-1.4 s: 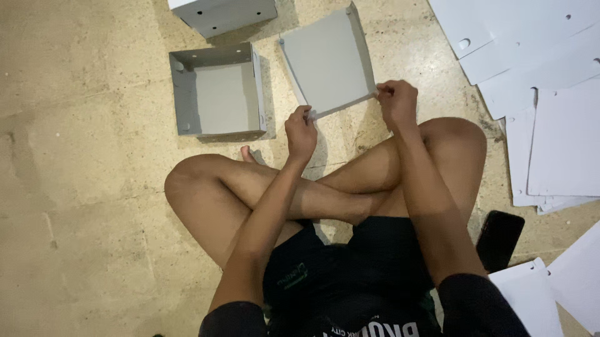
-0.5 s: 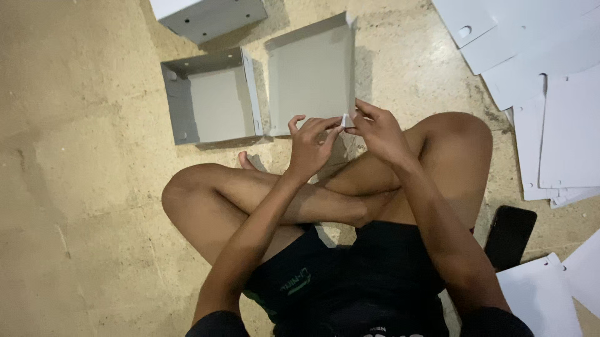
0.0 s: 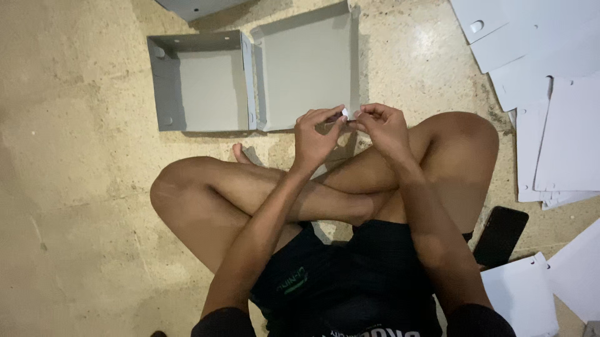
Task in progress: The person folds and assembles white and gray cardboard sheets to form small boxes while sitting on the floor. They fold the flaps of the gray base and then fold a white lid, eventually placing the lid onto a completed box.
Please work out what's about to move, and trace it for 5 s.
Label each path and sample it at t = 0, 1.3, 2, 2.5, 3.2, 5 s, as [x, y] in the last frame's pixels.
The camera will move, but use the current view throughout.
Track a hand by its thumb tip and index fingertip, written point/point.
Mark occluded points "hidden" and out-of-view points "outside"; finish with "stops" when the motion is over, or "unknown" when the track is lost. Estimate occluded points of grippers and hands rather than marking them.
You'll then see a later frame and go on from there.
gray cardboard lid sheet: [306, 68] [306, 71] [306, 72] [311, 73] [413, 74] outside
left hand: [344, 117]/[344, 108] [343, 119]/[345, 111] [343, 120]/[345, 110] [348, 126]/[354, 114] [369, 131]/[385, 127] outside
right hand: [357, 114]/[357, 112] [349, 120]/[350, 117] [351, 121]/[351, 117] [358, 113]/[357, 118] [389, 108]/[391, 98] [585, 263]/[588, 271]

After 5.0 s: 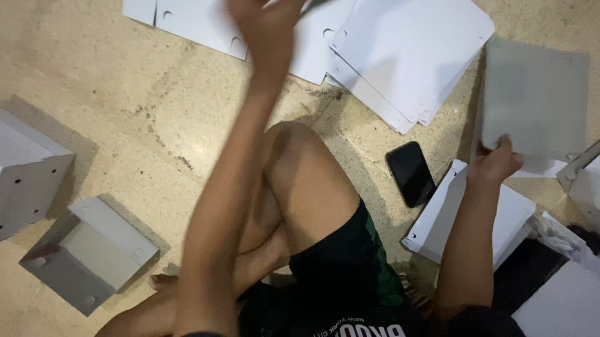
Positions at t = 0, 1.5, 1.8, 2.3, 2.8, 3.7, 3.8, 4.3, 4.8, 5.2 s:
gray cardboard lid sheet: [534, 101] [414, 205] stops
gray and white cardboard lid sheet: [309, 5] [143, 165] [136, 171] [133, 171] [136, 158] [151, 146] [151, 146] [138, 159] [132, 154] [139, 150]
left hand: outside/[238, 5] [189, 215]/[187, 208] [181, 219]/[180, 215] [172, 219]/[171, 218] [172, 203]/[176, 196] [141, 200]/[135, 201] [141, 200]/[134, 198] [141, 209]/[127, 209] [134, 206]/[133, 206] [140, 202]/[128, 197]
right hand: [501, 137]/[511, 139] [195, 178]/[205, 177] [194, 191]/[202, 180] [189, 190]/[195, 178] [208, 177]/[205, 161] [206, 166]/[215, 147] [209, 166]/[214, 154] [202, 182]/[193, 163] [187, 171]/[186, 146] [190, 165]/[192, 145]

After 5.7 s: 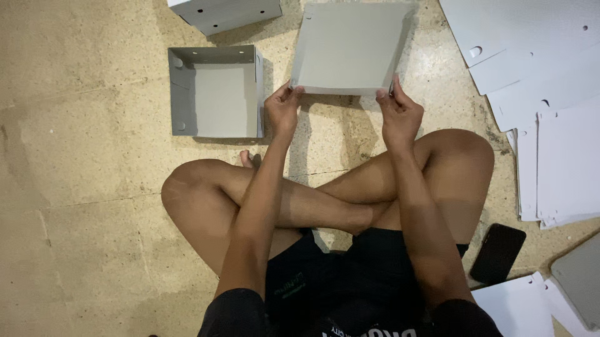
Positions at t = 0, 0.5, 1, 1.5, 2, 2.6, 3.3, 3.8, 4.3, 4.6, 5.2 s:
gray and white cardboard lid sheet: [352, 49] [348, 53] [341, 47] [336, 49] [335, 54] [332, 55] [333, 57] [325, 58] [331, 69] [335, 93] [325, 91]
left hand: [300, 87]/[292, 79] [310, 89]/[295, 81] [345, 103]/[335, 82] [351, 106]/[353, 99] [349, 110]/[353, 103] [349, 106]/[354, 101] [346, 106]/[351, 105] [345, 107]/[351, 104] [343, 129]/[351, 116] [334, 147]/[339, 140] [387, 76]/[392, 72]
right hand: [379, 91]/[396, 75] [378, 95]/[392, 89] [358, 106]/[380, 87] [361, 110]/[366, 96] [363, 108]/[358, 108] [360, 107]/[359, 108] [356, 111]/[359, 110] [352, 113]/[352, 110] [366, 105]/[379, 87] [386, 95]/[390, 85] [373, 101]/[384, 76]

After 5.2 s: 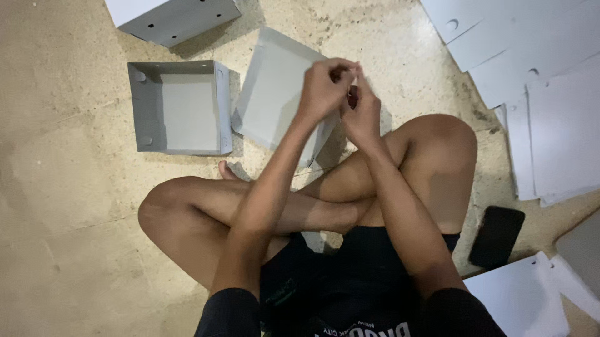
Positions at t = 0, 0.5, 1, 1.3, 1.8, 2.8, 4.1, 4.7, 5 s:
gray and white cardboard lid sheet: [291, 95] [288, 103] [291, 94] [280, 99] [273, 99] [271, 99] [274, 92] stops
left hand: [350, 73]/[355, 69] [341, 61]/[343, 52] [344, 65]/[350, 58] [335, 85]/[324, 69] [326, 96]/[320, 84] [324, 90]/[327, 87] [328, 93]/[331, 88] [321, 90]/[327, 88] [325, 90]/[327, 90]
right hand: [343, 99]/[351, 71] [342, 89]/[343, 91] [351, 85]/[353, 88] [341, 87]/[343, 92] [335, 92]/[333, 91] [330, 93]/[332, 92] [337, 92]/[339, 92] [330, 97]/[333, 92] [331, 96]/[329, 90]

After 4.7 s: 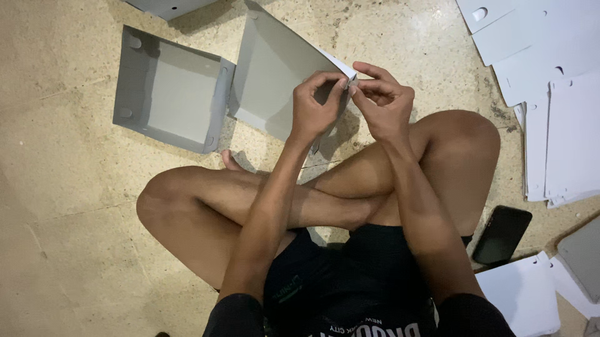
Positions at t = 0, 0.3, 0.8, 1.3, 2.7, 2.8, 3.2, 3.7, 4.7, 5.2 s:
gray and white cardboard lid sheet: [286, 78] [287, 78] [289, 89] [297, 81] [317, 105] [318, 106] [325, 118] [323, 110] [277, 61] [283, 60]
left hand: [342, 79]/[349, 77] [346, 79]/[348, 79] [346, 82]/[347, 85] [356, 100]/[363, 98] [256, 42]/[260, 50] [260, 44]/[266, 56] [261, 46]/[280, 49] [256, 42]/[262, 37] [330, 110]/[327, 95] [325, 100]/[330, 87]
right hand: [350, 87]/[354, 82] [352, 86]/[350, 79] [345, 92]/[364, 72] [364, 83]/[359, 69] [387, 57]/[376, 54] [386, 57]/[375, 58] [391, 61]/[380, 49] [395, 62]/[380, 64] [328, 96]/[338, 76] [339, 95]/[334, 98]

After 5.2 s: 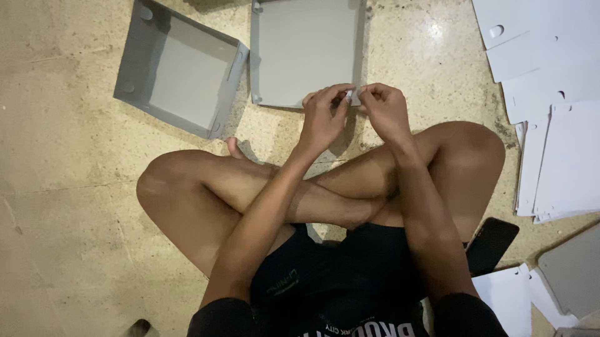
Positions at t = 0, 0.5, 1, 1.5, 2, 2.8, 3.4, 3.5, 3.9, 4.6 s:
gray and white cardboard lid sheet: [307, 51] [306, 49] [303, 51] [301, 53] [301, 55] [331, 91] [302, 105] [315, 110] [355, 175] [351, 332]
left hand: [346, 97]/[353, 84] [342, 103]/[350, 89] [341, 98]/[349, 87] [339, 97]/[344, 91] [345, 100]/[348, 92] [354, 143]/[363, 134] [356, 79]/[362, 70] [365, 85]/[371, 77] [458, 186]/[469, 175] unknown
right hand: [359, 94]/[353, 96] [355, 95]/[352, 99] [352, 98]/[352, 97] [347, 102]/[348, 97] [352, 103]/[351, 96] [383, 73]/[390, 54] [360, 96]/[371, 67] [370, 101]/[384, 73] [454, 180]/[476, 177] unknown

